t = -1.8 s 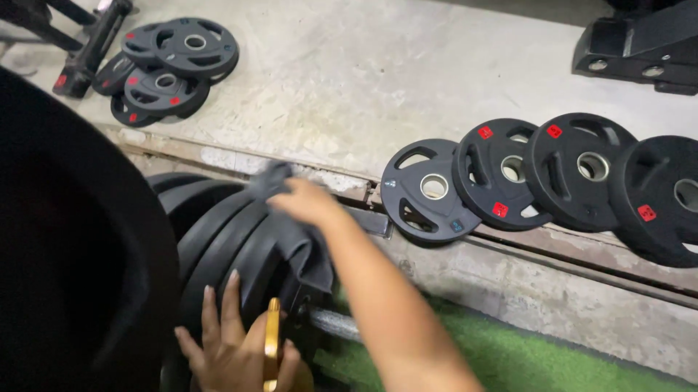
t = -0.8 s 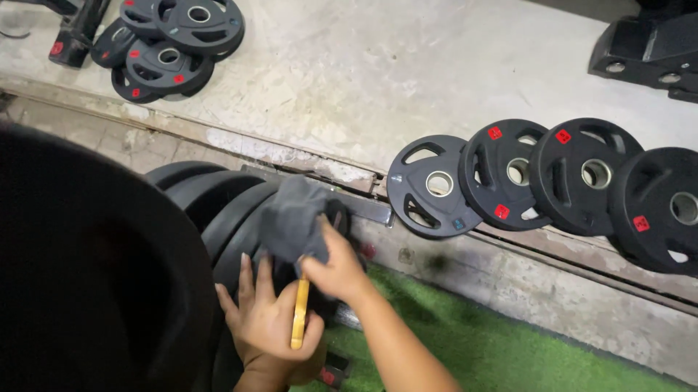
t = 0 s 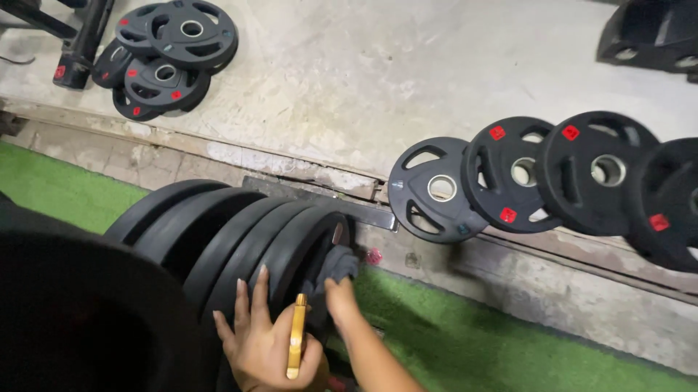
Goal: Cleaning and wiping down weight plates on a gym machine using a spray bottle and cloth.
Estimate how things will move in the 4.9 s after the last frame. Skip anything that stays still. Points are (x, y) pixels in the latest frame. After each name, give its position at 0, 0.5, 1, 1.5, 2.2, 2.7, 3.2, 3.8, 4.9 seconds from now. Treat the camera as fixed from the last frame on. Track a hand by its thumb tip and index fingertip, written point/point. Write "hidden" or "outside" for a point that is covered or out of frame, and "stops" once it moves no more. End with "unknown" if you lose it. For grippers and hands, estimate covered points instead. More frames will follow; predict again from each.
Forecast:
gray cleaning cloth: (336, 268) (338, 323) (362, 253) (339, 287) (335, 286) (347, 295) (409, 324) (380, 275) (394, 313)
gold spray bottle: (302, 357) (305, 383) outside (322, 375) (320, 369) (319, 378) (335, 383) (351, 388) outside
left hand: (307, 342)/(300, 296) (313, 343)/(312, 309) (331, 371)/(330, 335) (333, 362)/(332, 328) (330, 354)/(326, 317) (336, 360)/(330, 322) (325, 314)/(313, 295) (358, 363)/(353, 349) (325, 384)/(313, 374)
right hand: (327, 278)/(325, 266) (335, 335)/(336, 301) (359, 259)/(372, 229) (331, 322)/(315, 299) (334, 308)/(319, 288) (334, 332)/(322, 302) (409, 326)/(419, 302) (386, 294)/(387, 272) (363, 324)/(358, 304)

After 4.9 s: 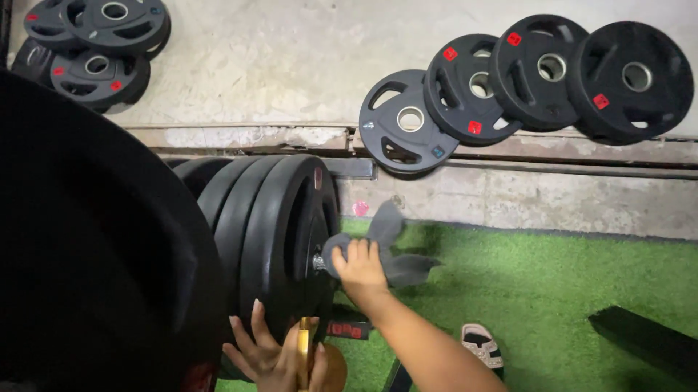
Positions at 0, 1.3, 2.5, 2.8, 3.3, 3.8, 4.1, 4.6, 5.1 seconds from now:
gray cleaning cloth: (376, 248) (373, 313) hidden hidden hidden hidden outside outside outside
gold spray bottle: (318, 359) outside outside hidden hidden hidden hidden hidden outside
left hand: (310, 320)/(297, 313) outside/(312, 349) outside unknown
right hand: (346, 265)/(338, 245) (383, 294)/(376, 288) unknown

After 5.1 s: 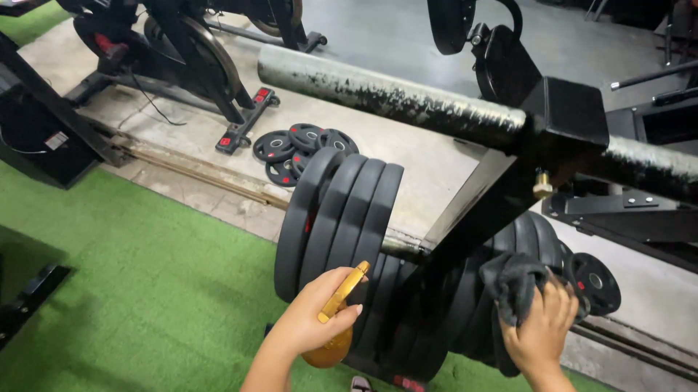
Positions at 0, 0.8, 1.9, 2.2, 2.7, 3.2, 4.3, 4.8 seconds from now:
gray cleaning cloth: (517, 287) (452, 293) (359, 171) (344, 169) (360, 159) (323, 203) (336, 187) (315, 161)
gold spray bottle: (333, 324) (284, 276) (232, 257) (233, 246) (232, 223) (232, 212) (224, 224) (236, 230)
left hand: (358, 310)/(359, 274) (315, 261)/(323, 241) (256, 232)/(258, 217) (251, 215)/(256, 206) (258, 206)/(265, 194) (258, 196)/(265, 184) (256, 206)/(264, 195) (261, 219)/(272, 199)
right hand: (502, 307)/(530, 279) (429, 304)/(466, 289) (344, 151)/(373, 126) (330, 213)/(336, 182) (345, 138)/(366, 132) (288, 243)/(297, 218) (327, 208)/(344, 185) (285, 201)/(283, 174)

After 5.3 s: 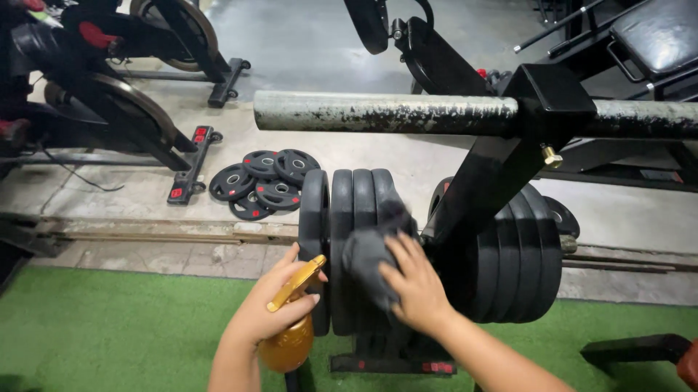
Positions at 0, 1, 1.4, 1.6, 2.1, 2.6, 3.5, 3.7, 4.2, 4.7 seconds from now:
gray cleaning cloth: (373, 256) (344, 222) (331, 184) (320, 182) (331, 250) (333, 185) (325, 168) (308, 193) (336, 256) (352, 254)
gold spray bottle: (288, 323) (264, 348) (227, 313) (198, 285) (185, 255) (174, 239) (199, 170) (201, 164) (197, 166) (240, 219)
left hand: (313, 300)/(318, 278) (294, 320)/(305, 302) (252, 300)/(275, 277) (223, 277)/(245, 260) (206, 250)/(228, 231) (194, 233)/(211, 218) (215, 169)/(235, 164) (216, 167)/(237, 164) (208, 171)/(229, 164) (256, 230)/(281, 214)
right hand: (391, 294)/(382, 272) (343, 210)/(335, 180) (301, 188)/(298, 174) (300, 209)/(292, 195) (297, 296)/(294, 269) (290, 186)/(303, 179) (303, 177)/(308, 171) (308, 209)/(307, 186) (332, 252)/(353, 254) (327, 259)/(350, 255)

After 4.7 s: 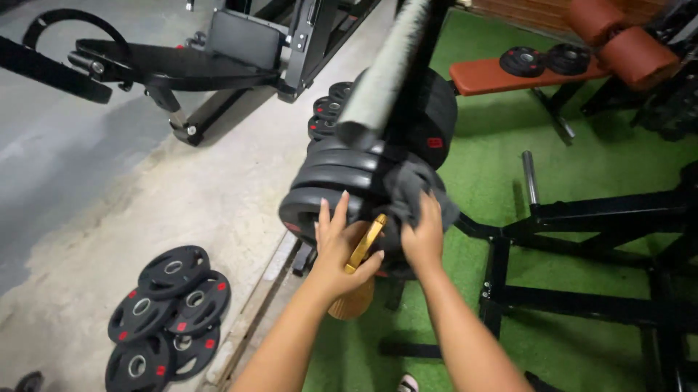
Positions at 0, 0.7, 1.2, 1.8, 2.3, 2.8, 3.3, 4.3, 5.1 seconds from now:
gray cleaning cloth: (417, 194) (430, 187) (433, 233) (438, 193) (432, 226) (437, 218) (425, 184) (290, 199) (273, 158)
gold spray bottle: (354, 278) (387, 262) (395, 255) (403, 245) (401, 244) (391, 252) (376, 252) (316, 254) (353, 228)
left hand: (380, 260)/(373, 228) (402, 242)/(392, 217) (399, 240)/(402, 222) (406, 233)/(409, 215) (408, 233)/(413, 216) (404, 236)/(403, 214) (378, 241)/(392, 216) (346, 259)/(311, 203) (271, 153)/(253, 118)
right hand: (406, 222)/(419, 195) (405, 221)/(400, 187) (436, 210)/(418, 219) (423, 204)/(437, 187) (423, 234)/(425, 226) (434, 214)/(438, 204) (419, 188)/(460, 157) (287, 285)/(327, 213) (354, 211)/(355, 184)

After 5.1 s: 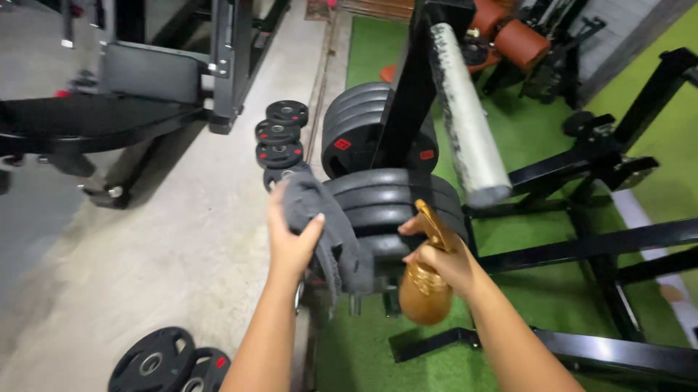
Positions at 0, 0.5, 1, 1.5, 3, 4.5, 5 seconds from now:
gray cleaning cloth: (322, 223) (327, 186) (300, 217) (353, 175) (307, 269) (324, 246) (323, 250)
gold spray bottle: (428, 272) (427, 267) (432, 265) (428, 266) (418, 274) (475, 289) (473, 286)
left hand: (319, 218)/(286, 185) (339, 196)/(339, 175) (302, 213)/(304, 197) (355, 195)/(360, 169) (303, 264)/(287, 259) (382, 249)/(302, 247) (380, 246)/(298, 248)
right hand: (424, 255)/(411, 227) (417, 237)/(414, 203) (427, 242)/(420, 232) (423, 246)/(418, 221) (416, 260)/(403, 234) (455, 266)/(487, 245) (453, 262)/(487, 243)

